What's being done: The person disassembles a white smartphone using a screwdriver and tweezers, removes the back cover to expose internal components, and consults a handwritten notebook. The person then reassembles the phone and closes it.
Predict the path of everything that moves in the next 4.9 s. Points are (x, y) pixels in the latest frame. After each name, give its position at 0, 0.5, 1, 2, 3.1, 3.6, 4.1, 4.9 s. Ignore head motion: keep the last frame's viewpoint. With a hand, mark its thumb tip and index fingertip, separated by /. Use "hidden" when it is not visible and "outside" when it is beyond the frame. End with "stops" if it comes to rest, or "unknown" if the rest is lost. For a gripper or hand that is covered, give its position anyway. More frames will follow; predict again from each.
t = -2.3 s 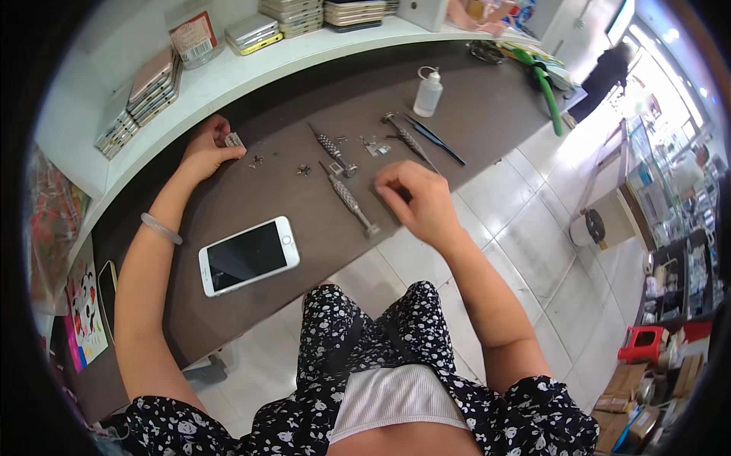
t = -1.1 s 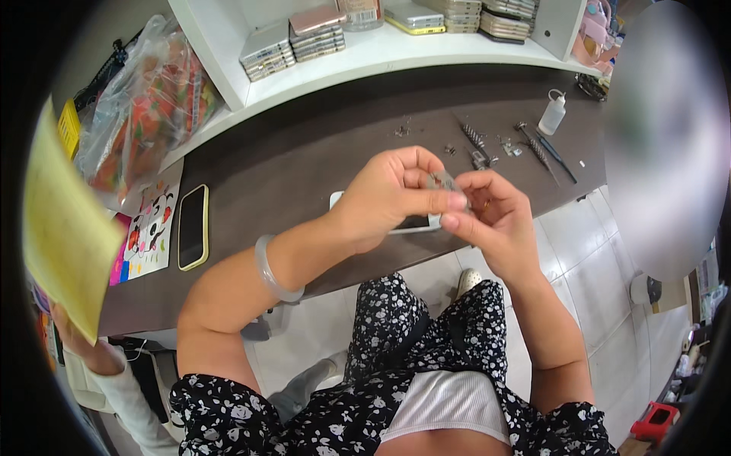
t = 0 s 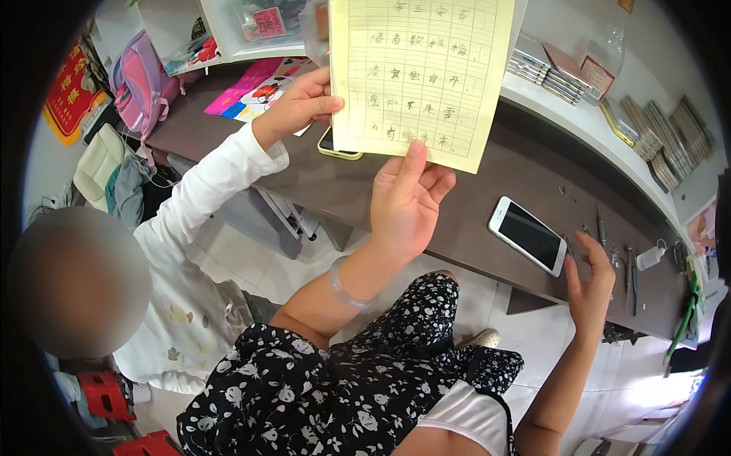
yellow handwritten notebook: (420, 71) (476, 157) (393, 209) (393, 197) (370, 199) (325, 251) (413, 291) (472, 267)
left hand: (411, 149)/(425, 135) (449, 230)/(448, 187) (371, 247)/(342, 165) (376, 246)/(349, 174) (353, 245)/(326, 176) (346, 250)/(364, 191) (408, 303)/(371, 194) (429, 308)/(385, 206)
right hand: (569, 258)/(579, 235) (545, 187)/(565, 141) (521, 210)/(554, 149) (505, 221)/(542, 164) (494, 232)/(528, 178) (366, 360)/(371, 272) (495, 257)/(523, 213) (558, 255)/(588, 210)

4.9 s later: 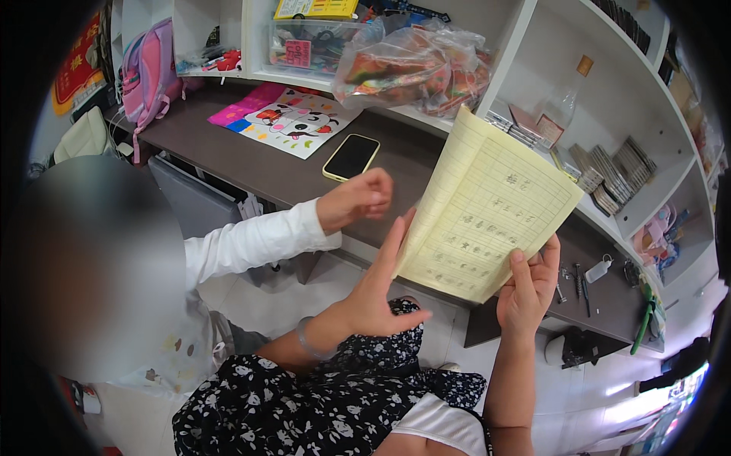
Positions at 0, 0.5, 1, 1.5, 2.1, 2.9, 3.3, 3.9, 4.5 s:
yellow handwritten notebook: (485, 211) (464, 224) (446, 236) (436, 226) (436, 225) (441, 227) (463, 236) (444, 223) (448, 226)
left hand: (424, 300)/(396, 216) (358, 224)/(387, 213) (398, 243)/(395, 213) (358, 211)/(355, 188) unknown
right hand: (519, 252)/(539, 223) (544, 253)/(557, 230) (487, 258)/(492, 231) (507, 254)/(501, 236) (511, 251)/(504, 235) (502, 266)/(513, 233) (493, 267)/(495, 234) (508, 258)/(512, 239) (512, 260)/(516, 240)

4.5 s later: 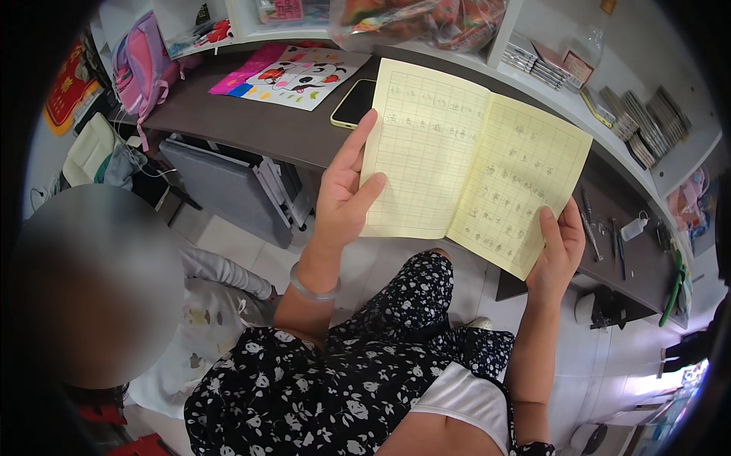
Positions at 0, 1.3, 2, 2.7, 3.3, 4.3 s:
yellow handwritten notebook: (471, 166) (473, 169) (478, 171) (485, 188) (486, 180) (481, 171)
left hand: (384, 177)/(370, 114) (376, 171)/(362, 109) (382, 171)/(369, 109) (406, 183)/(416, 140) (404, 187)/(411, 141) (415, 175)/(423, 166)
right hand: (546, 207)/(549, 184) (572, 204)/(557, 186) (578, 206)/(562, 187) (560, 222)/(550, 182) (549, 233)/(577, 191) (541, 211)/(540, 205)

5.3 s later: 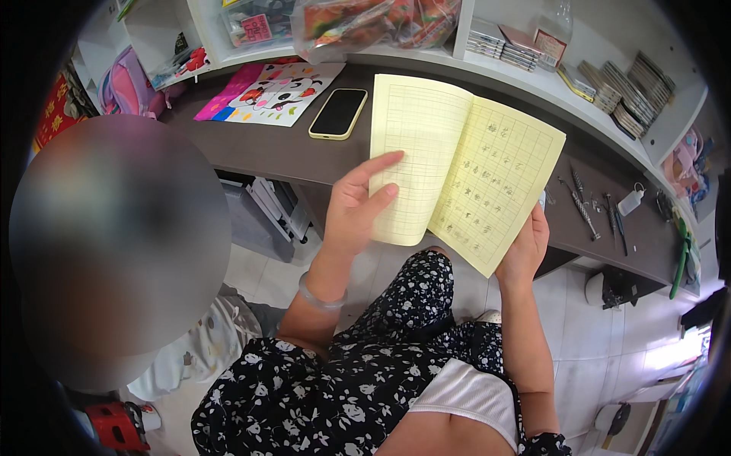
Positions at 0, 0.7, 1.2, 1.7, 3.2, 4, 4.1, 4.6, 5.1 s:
yellow handwritten notebook: (455, 169) (455, 168) (452, 172) (446, 175) (427, 182) stops
left hand: (397, 188)/(398, 152) (400, 184)/(373, 133) (369, 173)/(354, 130) (399, 168)/(391, 135) (362, 166)/(331, 122) (398, 198)/(391, 187) (404, 205)/(399, 203) (395, 191)/(382, 175) (348, 170)/(336, 143)
right hand: (524, 201)/(509, 184) (513, 204)/(518, 179) (517, 206)/(521, 180) (512, 208)/(516, 179) (503, 208)/(523, 163) (497, 206)/(519, 163) (497, 205)/(518, 160) (500, 207)/(522, 163) (504, 207)/(527, 163)

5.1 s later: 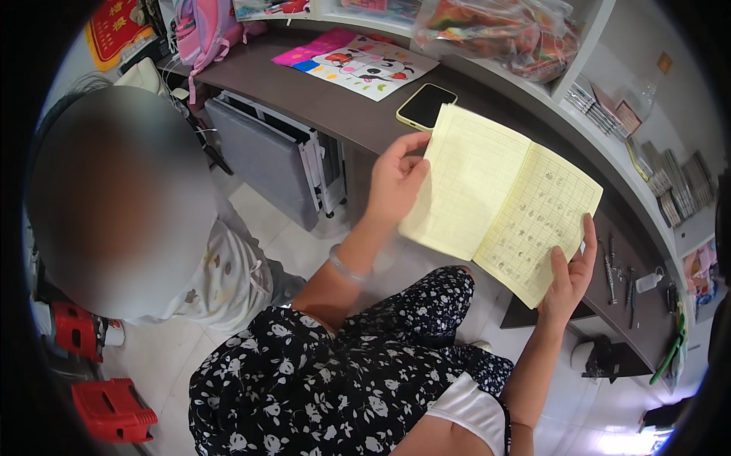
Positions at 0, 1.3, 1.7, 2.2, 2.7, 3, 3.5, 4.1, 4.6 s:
yellow handwritten notebook: (504, 203) (502, 202) (492, 200) (444, 192) (454, 194) (449, 181) (431, 156) hidden hidden
left hand: (430, 164)/(426, 134) (431, 161)/(438, 163) (421, 159)/(424, 144) (427, 181)/(408, 147) (445, 191)/(424, 148) (455, 215)/(436, 161) (461, 222)/(458, 213) (542, 242)/(566, 226) (542, 241)/(560, 221)
right hand: (557, 248)/(586, 217) (556, 245)/(582, 213) (547, 244)/(574, 210) (499, 223)/(523, 179) (506, 227)/(529, 183) (494, 217)/(518, 174) (460, 219)/(482, 167) (605, 266)/(610, 260) (610, 295)/(615, 291)

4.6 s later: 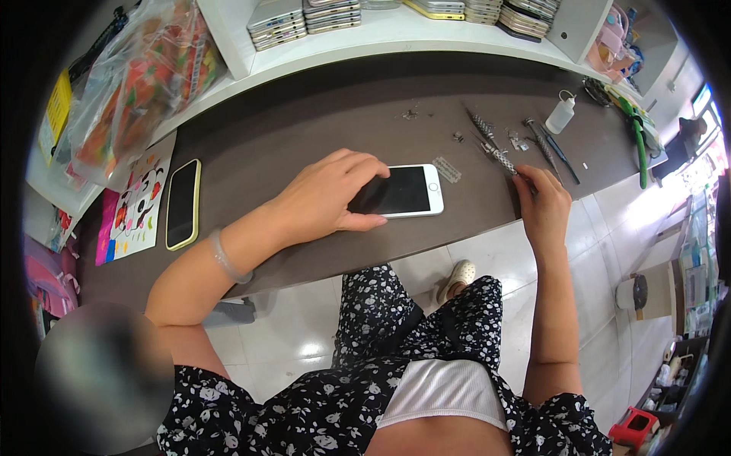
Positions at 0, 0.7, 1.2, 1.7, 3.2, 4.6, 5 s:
white smartphone: (394, 190) (367, 185) (359, 187) (387, 181) (394, 199) hidden (369, 152)
silver precision screwdriver: (503, 161) (485, 129) (493, 171) (492, 175) (487, 178) hidden hidden
double-edge razor blade: (447, 170) (447, 170) (447, 170) (447, 170) (411, 215) (449, 163) (450, 167)
left hand: (377, 220)/(379, 176) (358, 213)/(356, 170) (347, 222)/(360, 162) (382, 214)/(403, 152) (399, 227)/(422, 160) unknown
right hand: (520, 178)/(523, 169) (507, 128)/(514, 108) (512, 181)/(520, 181) (506, 192)/(508, 179) (428, 214)/(429, 208) (453, 173)/(458, 164) (451, 178)/(460, 165)

